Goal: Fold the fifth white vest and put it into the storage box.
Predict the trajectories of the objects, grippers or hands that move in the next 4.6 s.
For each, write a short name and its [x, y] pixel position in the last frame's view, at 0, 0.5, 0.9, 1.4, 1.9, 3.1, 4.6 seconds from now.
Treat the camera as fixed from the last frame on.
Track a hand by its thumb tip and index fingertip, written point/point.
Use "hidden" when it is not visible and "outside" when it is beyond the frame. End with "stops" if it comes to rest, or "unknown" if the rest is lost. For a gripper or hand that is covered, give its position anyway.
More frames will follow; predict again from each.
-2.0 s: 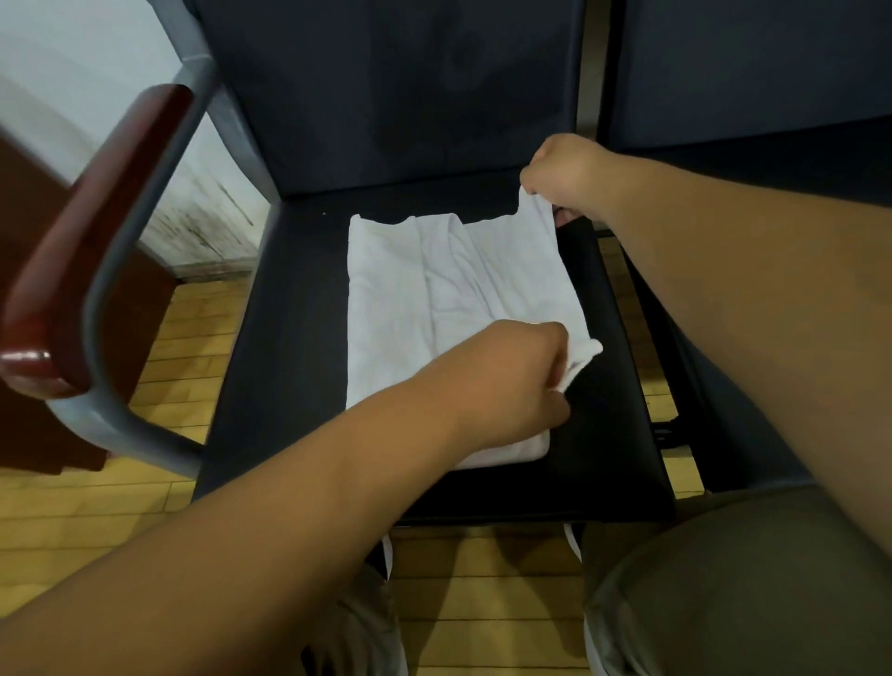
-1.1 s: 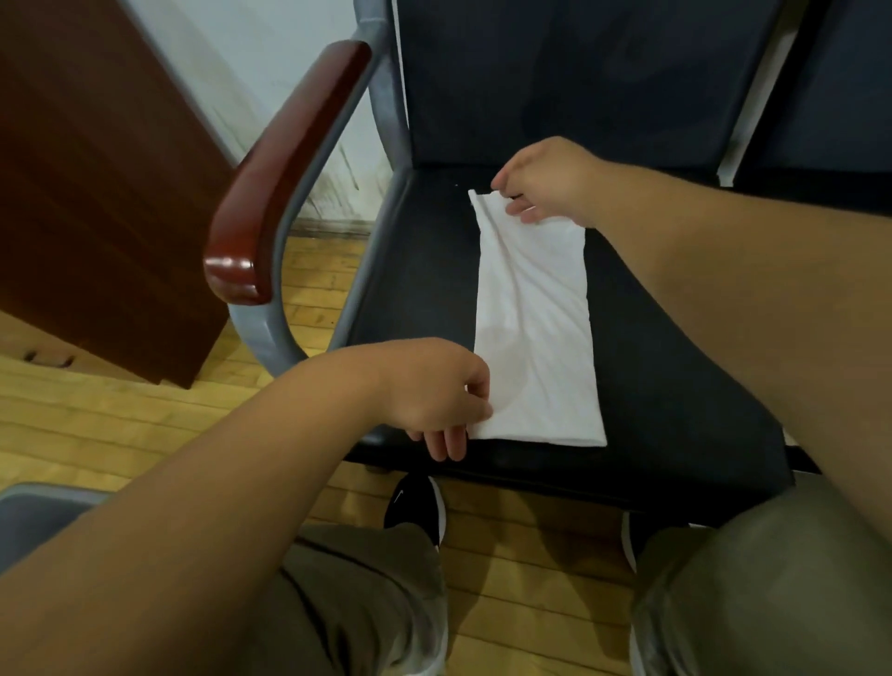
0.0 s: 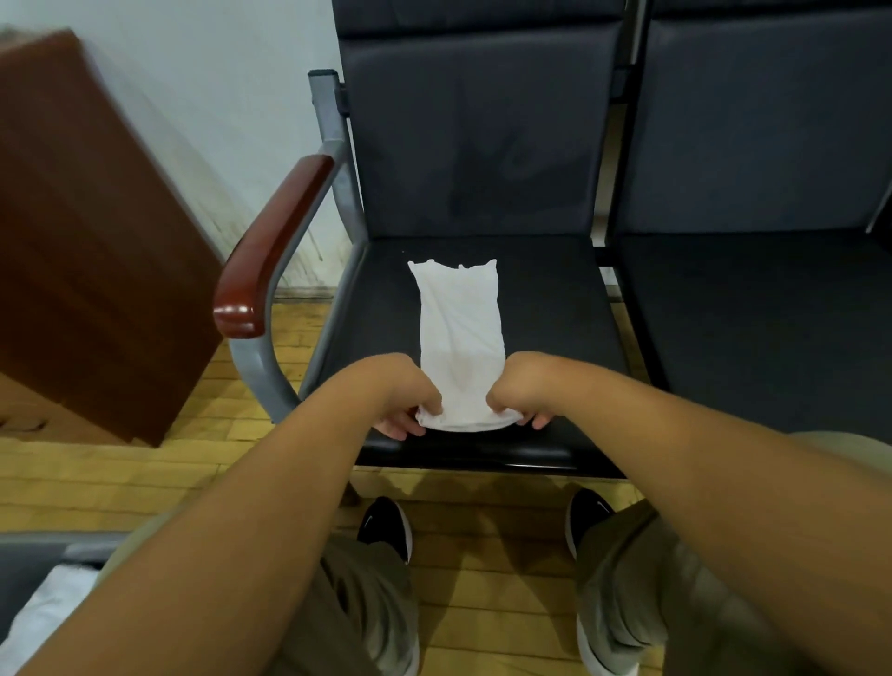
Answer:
white vest: [461, 344] [461, 338] [461, 320] [461, 334] [461, 339] [225, 397] [54, 620]
left hand: [437, 414]/[426, 401] [436, 325]/[435, 345] [426, 281]/[428, 278] [427, 294]/[414, 293] [446, 299]/[419, 297] [115, 421]/[100, 401] outside
right hand: [502, 407]/[508, 401] [498, 334]/[488, 338] [489, 288]/[484, 278] [488, 288]/[491, 288] [474, 293]/[493, 286] [192, 374]/[175, 374] outside

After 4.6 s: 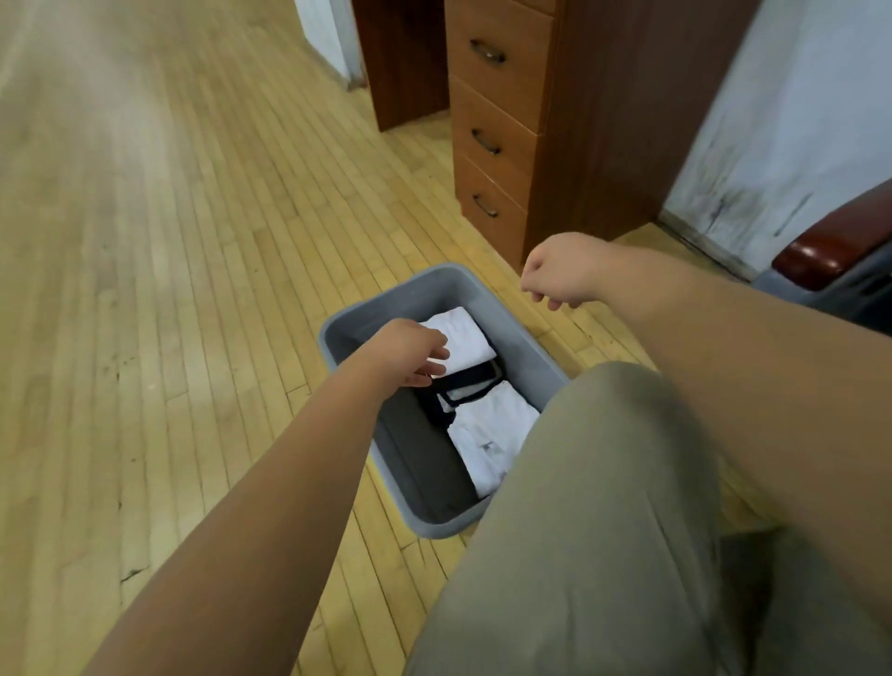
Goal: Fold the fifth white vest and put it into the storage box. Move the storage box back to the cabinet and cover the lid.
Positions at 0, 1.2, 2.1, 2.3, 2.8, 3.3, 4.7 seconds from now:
gray plastic storage box: [443, 404] [451, 389] outside outside outside outside outside
left hand: [439, 337]/[441, 342] [380, 399]/[354, 389] outside outside outside outside outside
right hand: [535, 279]/[535, 295] [516, 334]/[517, 333] outside outside outside outside outside

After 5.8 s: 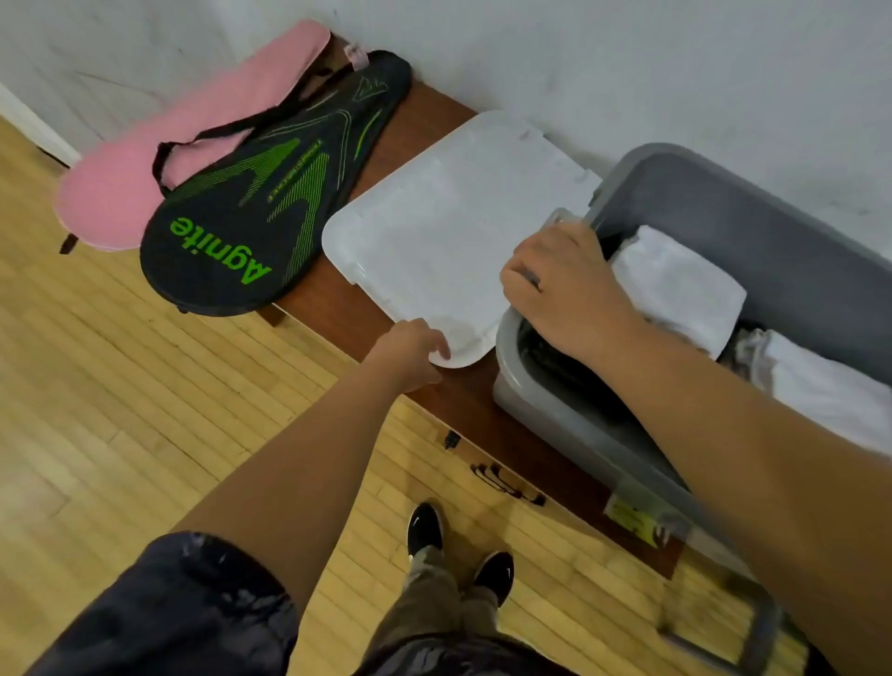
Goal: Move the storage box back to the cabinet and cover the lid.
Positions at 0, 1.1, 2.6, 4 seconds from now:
gray plastic storage box: [725, 369] [788, 406] stops
white plastic box lid: [453, 230] [444, 156] [719, 227] [631, 368]
left hand: [433, 375]/[446, 355] [396, 179]/[399, 159] outside [642, 157]/[613, 149]
right hand: [518, 270]/[536, 288] [563, 233]/[583, 187] outside outside

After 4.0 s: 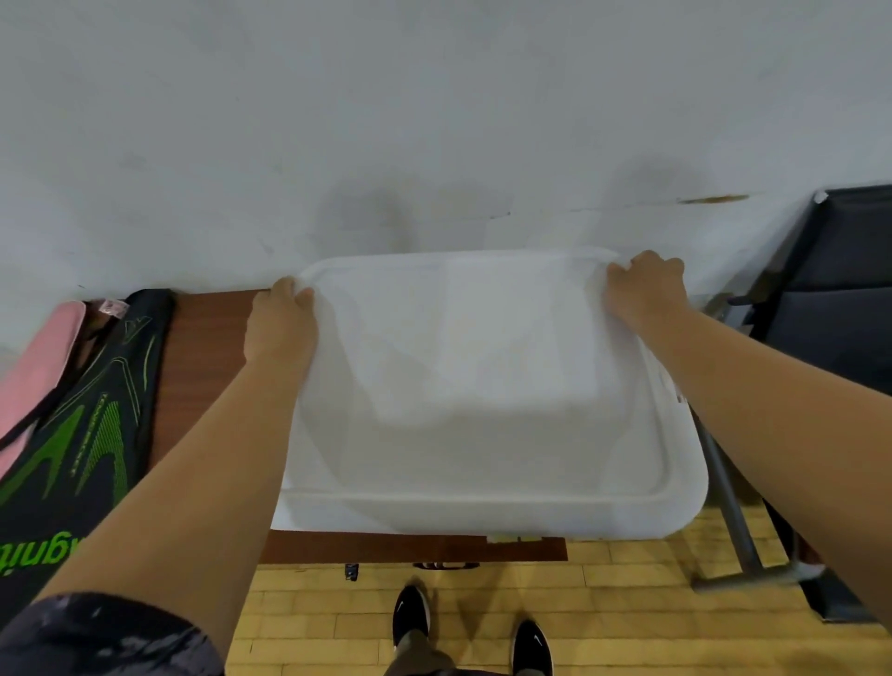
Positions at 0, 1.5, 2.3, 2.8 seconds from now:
white plastic box lid: [481, 394] [400, 362] [387, 375] [385, 371]
left hand: [301, 289]/[290, 290] [224, 338]/[207, 374] [278, 320]/[245, 293] [485, 338]/[461, 297]
right hand: [622, 271]/[632, 275] [255, 352]/[265, 301] [360, 311]/[376, 274] [548, 310]/[577, 342]

